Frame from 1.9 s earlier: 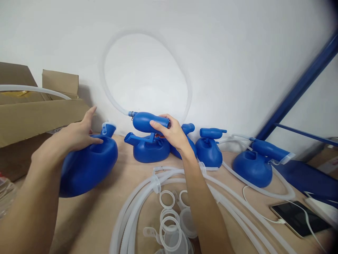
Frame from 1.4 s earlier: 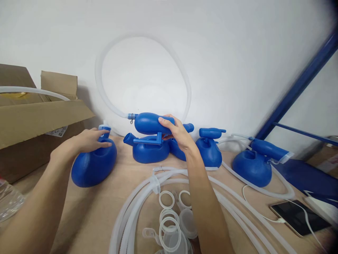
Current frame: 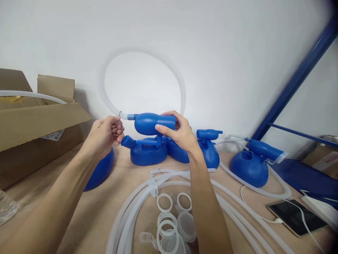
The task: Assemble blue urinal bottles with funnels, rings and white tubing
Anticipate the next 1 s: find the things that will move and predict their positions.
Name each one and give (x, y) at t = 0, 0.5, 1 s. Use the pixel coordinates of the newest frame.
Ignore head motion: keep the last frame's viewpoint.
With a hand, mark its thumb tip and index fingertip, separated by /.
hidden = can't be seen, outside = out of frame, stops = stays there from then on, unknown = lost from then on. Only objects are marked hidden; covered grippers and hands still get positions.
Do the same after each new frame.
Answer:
long white corrugated tube: (145, 51) (136, 55) (122, 68)
left hand: (121, 119)/(116, 127) (137, 134)/(140, 118) (133, 132)/(114, 140)

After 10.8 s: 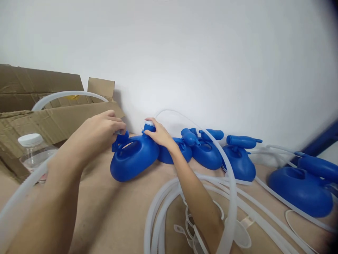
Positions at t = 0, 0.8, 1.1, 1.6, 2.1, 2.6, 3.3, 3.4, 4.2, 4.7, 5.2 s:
blue funnel: (112, 136) (119, 135) (113, 136) stops
long white corrugated tube: (229, 170) (228, 172) (227, 172) (228, 172) (230, 170) (240, 176) (266, 185) (267, 185) (61, 181) (71, 164) (61, 169)
right hand: (146, 131)/(145, 119) (151, 139)/(151, 132) (152, 145)/(153, 138) (149, 145)/(149, 145) (149, 145)/(148, 146) (146, 145)/(146, 142) (167, 147)/(157, 138) (167, 147)/(157, 139) (208, 154)/(197, 134) (166, 151)/(165, 146) (157, 140)/(166, 147)

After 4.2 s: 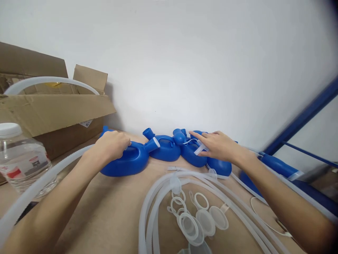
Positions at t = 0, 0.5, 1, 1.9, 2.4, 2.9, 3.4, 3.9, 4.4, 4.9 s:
long white corrugated tube: (42, 180) (54, 160) (41, 166) (52, 166) (67, 159) (87, 125) (107, 159) (132, 171) (230, 191) (230, 191)
left hand: (115, 148)/(127, 147) (116, 145)/(127, 147) (117, 146)/(127, 147) (116, 147)/(126, 147) (117, 139)/(118, 146) (133, 122)/(132, 128) (220, 148)/(218, 149) (192, 193)/(193, 203) (179, 165)/(177, 167) (218, 170)/(214, 165)
right hand: (197, 152)/(188, 134) (160, 149)/(158, 143) (151, 138)/(159, 145) (179, 185)/(189, 184) (233, 237)/(215, 219) (313, 228)/(287, 208) (261, 222)/(251, 207) (256, 210)/(247, 199) (263, 177)/(267, 173) (263, 171)/(267, 172)

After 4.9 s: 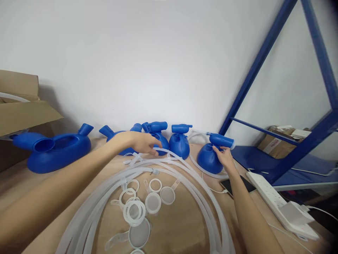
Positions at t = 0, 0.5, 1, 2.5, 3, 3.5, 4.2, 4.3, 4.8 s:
blue funnel with white ring: (221, 140) (223, 142) (224, 143) (224, 143) (230, 146) stops
left hand: (158, 154)/(162, 150) (208, 141)/(207, 137) (216, 135)/(216, 135) (214, 143)/(218, 133) (222, 150)/(219, 143) (229, 155)/(221, 147) (223, 153)/(218, 148) stops
right hand: (212, 145)/(217, 146) (222, 152)/(227, 146) (224, 152)/(225, 149) (224, 150)/(226, 155) (232, 153)/(232, 155) (237, 153)/(236, 157) (237, 152)/(237, 154) (237, 151)/(236, 153) (239, 150)/(236, 150)

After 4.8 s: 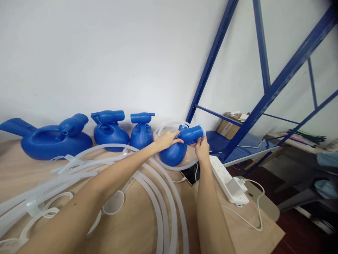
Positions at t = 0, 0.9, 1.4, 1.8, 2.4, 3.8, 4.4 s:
blue funnel with white ring: (191, 134) (188, 133) (175, 119) (150, 115) (137, 115) (81, 138) (83, 137)
looped white tube: (175, 169) (175, 169) (175, 169) (169, 171) (161, 168) hidden (155, 155)
right hand: (197, 136)/(196, 136) (191, 133)/(191, 133) (182, 123)/(181, 126) (160, 119)/(159, 123) (143, 122)/(143, 122) unknown

